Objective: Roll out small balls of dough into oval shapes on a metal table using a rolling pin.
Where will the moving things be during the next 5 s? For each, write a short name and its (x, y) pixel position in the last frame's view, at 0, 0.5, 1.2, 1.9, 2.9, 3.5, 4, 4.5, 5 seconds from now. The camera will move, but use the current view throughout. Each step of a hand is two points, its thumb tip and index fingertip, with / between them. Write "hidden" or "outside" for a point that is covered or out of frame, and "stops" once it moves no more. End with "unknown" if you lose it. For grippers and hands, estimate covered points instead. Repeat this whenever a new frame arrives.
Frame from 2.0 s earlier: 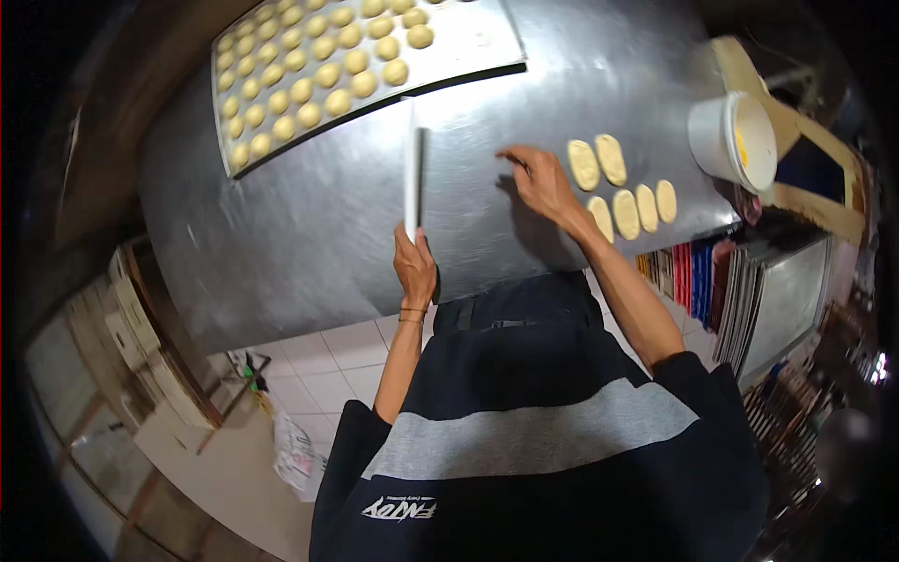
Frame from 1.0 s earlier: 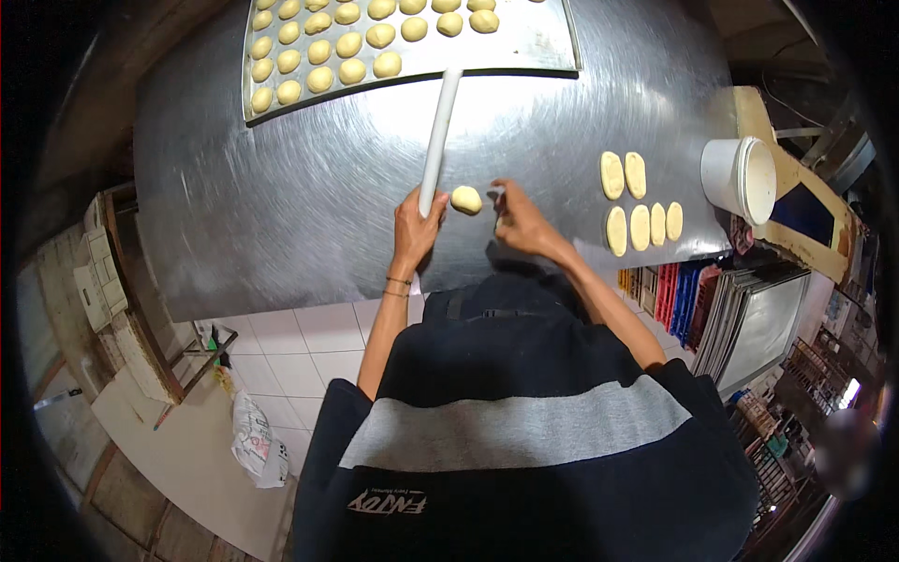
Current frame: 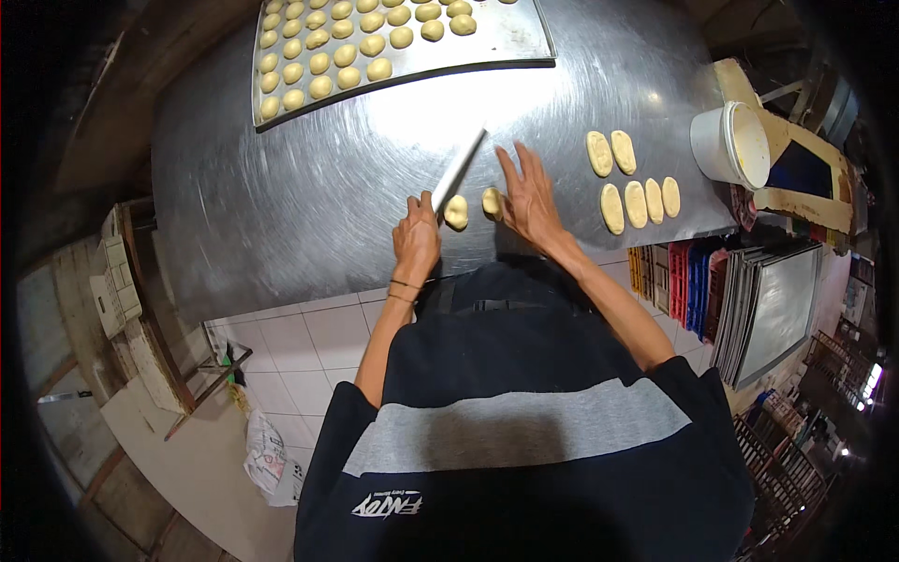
white rolling pin: (457, 171) (475, 193) (456, 197) (468, 122) stops
pale yellow dough piece: (457, 212) (458, 204) (456, 204) (456, 204) (456, 204) (455, 187) (660, 169) (663, 147) (666, 151)
pale yellow dough piece: (492, 202) (494, 196) (495, 197) (640, 181) (601, 158) stops
left hand: (435, 222)/(429, 205) (444, 175)/(420, 141) (421, 242)/(417, 229) (516, 148)/(518, 134) (609, 120)/(606, 108) (369, 218)/(373, 210) (550, 137)/(556, 133) (654, 134)/(658, 129) (620, 120)/(620, 100)
right hand: (504, 201)/(501, 170) (503, 167)/(504, 134) (532, 230)/(539, 201) (644, 183)/(644, 165) (620, 202)/(615, 188) (464, 209)/(457, 200) (661, 173)/(659, 157) (668, 170)/(661, 159) (658, 197)/(650, 183)

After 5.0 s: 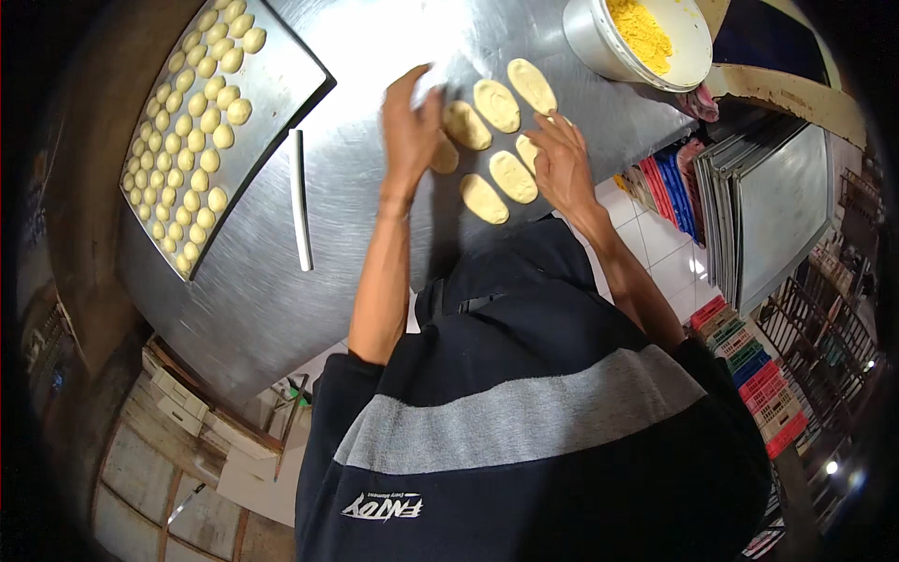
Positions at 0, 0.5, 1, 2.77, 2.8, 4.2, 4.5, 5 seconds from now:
white rolling pin: (299, 201) (289, 217) (240, 312) (361, 268) (359, 270) (261, 236) stops
pale yellow dough piece: (207, 218) (207, 218) (207, 220) (344, 269) (343, 268) (339, 276) stops
pale yellow dough piece: (218, 200) (218, 200) (218, 200) (218, 200) (378, 244) (390, 284) (434, 222) (457, 220)
left hand: (435, 97)/(423, 71) (305, 266)/(299, 262) (267, 317)/(263, 303) (344, 289)/(332, 269) (345, 284)/(326, 262) (319, 263)/(316, 249) (403, 210)/(405, 199) (454, 195)/(450, 191)
right hand: (543, 153)/(527, 136) (304, 195)/(289, 184) (214, 203)/(202, 192) (399, 252)/(378, 230) (394, 252)/(376, 228) (424, 278)/(418, 268) (472, 233)/(455, 224) (484, 246)/(466, 233)

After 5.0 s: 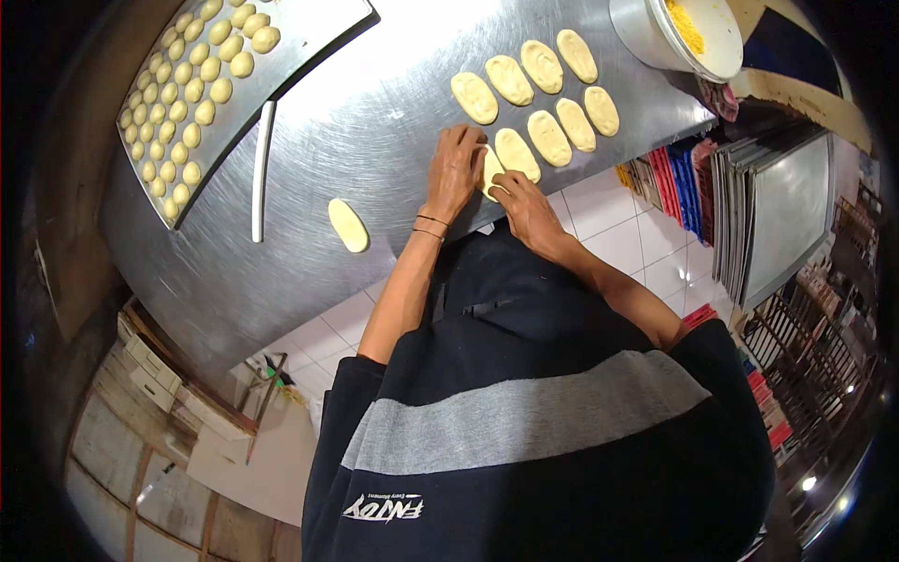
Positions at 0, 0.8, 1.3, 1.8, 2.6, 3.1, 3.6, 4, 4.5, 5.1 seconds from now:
white rolling pin: (261, 170) (261, 170) (261, 170) (261, 170) (230, 240) (227, 247) (253, 206) (323, 198) (315, 215) (336, 201)
pale yellow dough piece: (348, 225) (341, 228) (431, 107) (445, 112) stops
pale yellow dough piece: (181, 194) (181, 194) (181, 194) (181, 194) (181, 194) (207, 186) (327, 217) (340, 227) (331, 248) (327, 233)
pale yellow dough piece: (191, 173) (191, 173) (191, 173) (191, 173) (190, 176) (208, 190) (386, 185) (389, 198) (359, 235) (363, 216)
left hand: (485, 150)/(481, 145) (289, 252)/(292, 241) (387, 117)/(391, 105) (425, 103)/(417, 79) (267, 253)/(256, 259) (267, 252)/(257, 255) (287, 228)/(288, 223) (337, 228)/(334, 222) (320, 245)/(303, 234) (290, 180)/(253, 165)
right hand: (509, 208)/(492, 192) (369, 242)/(359, 233) (458, 138)/(440, 123) (474, 154)/(462, 142) (208, 178)/(201, 171) (209, 195)/(208, 179) (389, 180)/(389, 155) (389, 203)/(389, 183) (366, 217)/(349, 191) (354, 143)/(350, 108)

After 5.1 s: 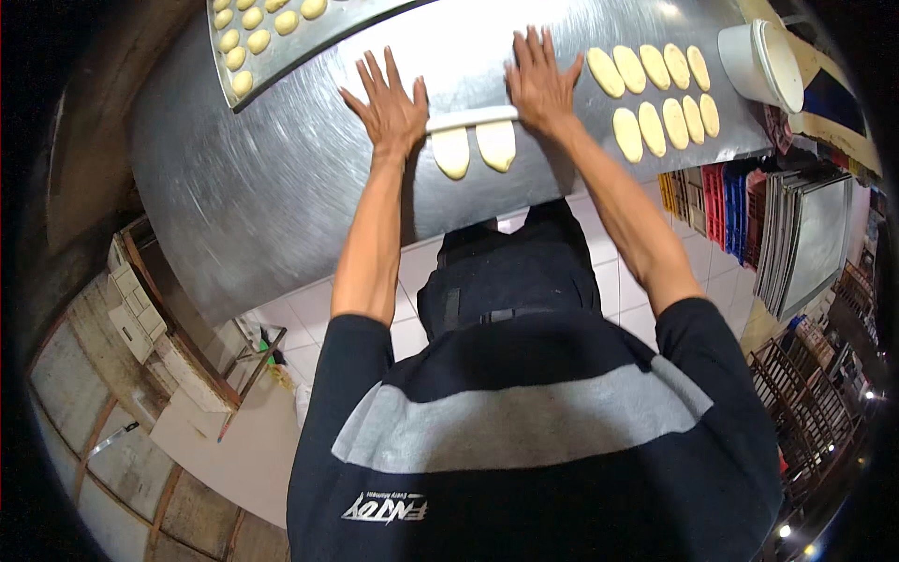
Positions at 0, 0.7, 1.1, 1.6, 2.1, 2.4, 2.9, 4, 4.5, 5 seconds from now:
white rolling pin: (471, 118) (425, 122) (399, 28) (399, 28) (399, 28) (399, 28) (399, 28) (399, 28) (380, 23) (365, 91)
pale yellow dough piece: (449, 148) (452, 153) (452, 153) (452, 153) (452, 153) (452, 153) (512, 147) (602, 146) stops
pale yellow dough piece: (496, 142) (496, 146) (564, 154) (576, 73) stops
left hand: (423, 81)/(387, 50) (399, 175)/(389, 164) (419, 128)/(416, 109) (553, 61)/(554, 54) (563, 62)/(557, 58) (437, 125)/(439, 116) (388, 165)/(394, 154) (591, 123)/(589, 114) (391, 62)/(376, 30) (370, 131)/(360, 121)
right hand: (506, 70)/(514, 37) (515, 176)/(507, 153) (580, 174)/(579, 162) (588, 98)/(580, 86) (589, 138)/(578, 119) (496, 181)/(480, 162) (533, 180)/(529, 165) (610, 209)/(594, 178) (500, 81)/(488, 63) (271, 53)/(261, 42)

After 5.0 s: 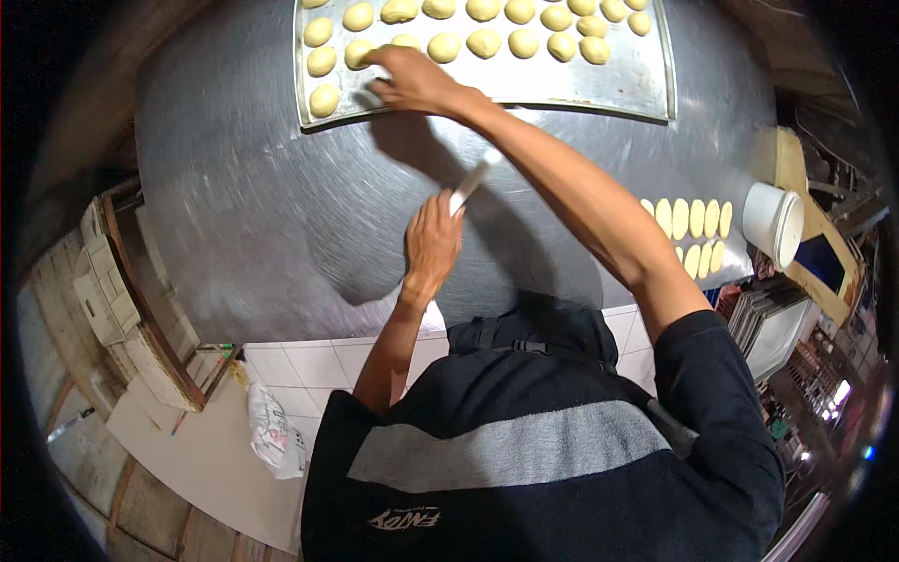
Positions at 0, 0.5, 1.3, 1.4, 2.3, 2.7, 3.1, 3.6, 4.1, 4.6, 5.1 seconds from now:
white rolling pin: (475, 180) (365, 197) (526, 194) (521, 209) (518, 281) (522, 251) (514, 254) (477, 192) (460, 174) stops
pale yellow dough piece: (324, 100) (367, 115) (563, 243) (560, 252) (536, 275) (537, 260) (538, 277) (578, 301) (623, 223) stops
pale yellow dough piece: (322, 60) (352, 82) (506, 237) (508, 243) (500, 277) (501, 262) (500, 270) stops
left hand: (455, 211)/(446, 196) (397, 244)/(391, 239) (503, 225)/(497, 212) (503, 232)/(496, 218) (488, 273)/(480, 238) (490, 226)/(464, 191) (459, 285)/(461, 269) (472, 255)/(473, 234) (594, 210)/(600, 200) (610, 202)/(609, 197) (441, 251)/(448, 240)
right hand: (375, 79)/(364, 56) (360, 118)/(361, 82) (565, 248)/(572, 226) (563, 256)/(566, 231) (545, 273)/(555, 241) (560, 234)/(580, 205) (568, 303)/(580, 284) (581, 321)/(583, 312) (619, 241)/(619, 230) (613, 267)/(613, 250) (496, 288)/(492, 277)

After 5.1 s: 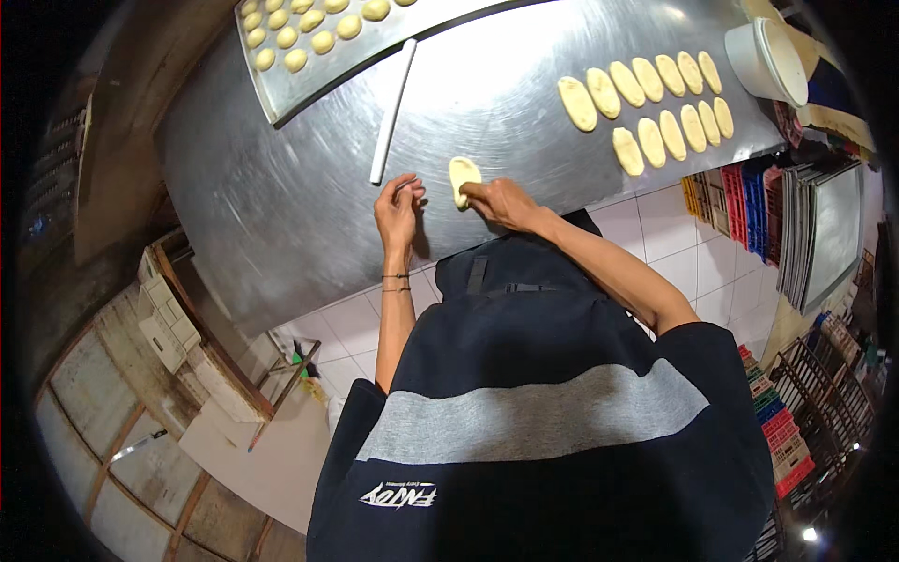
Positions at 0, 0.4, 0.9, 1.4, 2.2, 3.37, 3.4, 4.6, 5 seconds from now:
white rolling pin: (392, 111) (392, 111) (392, 111) (392, 111) (328, 159) (461, 153) (454, 153) (464, 153) (474, 222)
pale yellow dough piece: (464, 181) (564, 183) (604, 153) (604, 161) stops
pale yellow dough piece: (295, 59) (295, 59) (295, 59) (295, 59) (297, 62) (453, 196) (453, 199) (447, 183) (449, 187)
pale yellow dough piece: (323, 42) (323, 42) (323, 42) (323, 42) hidden (494, 174) (495, 175) (488, 181) (490, 183)
left hand: (408, 184)/(414, 173) (424, 168)/(432, 159) (592, 144)/(593, 138) (557, 152)/(561, 120) (360, 183)/(351, 189) (444, 201)/(440, 191) (446, 199)/(441, 189) (418, 112)/(384, 86) (427, 236)/(421, 217)
right hand: (473, 205)/(467, 195) (578, 194)/(572, 179) (614, 182)/(609, 169) (617, 215)/(607, 194) (303, 63)/(293, 45) (499, 176)/(490, 160) (497, 178)/(490, 162) (501, 104)/(513, 71) (533, 231)/(527, 202)

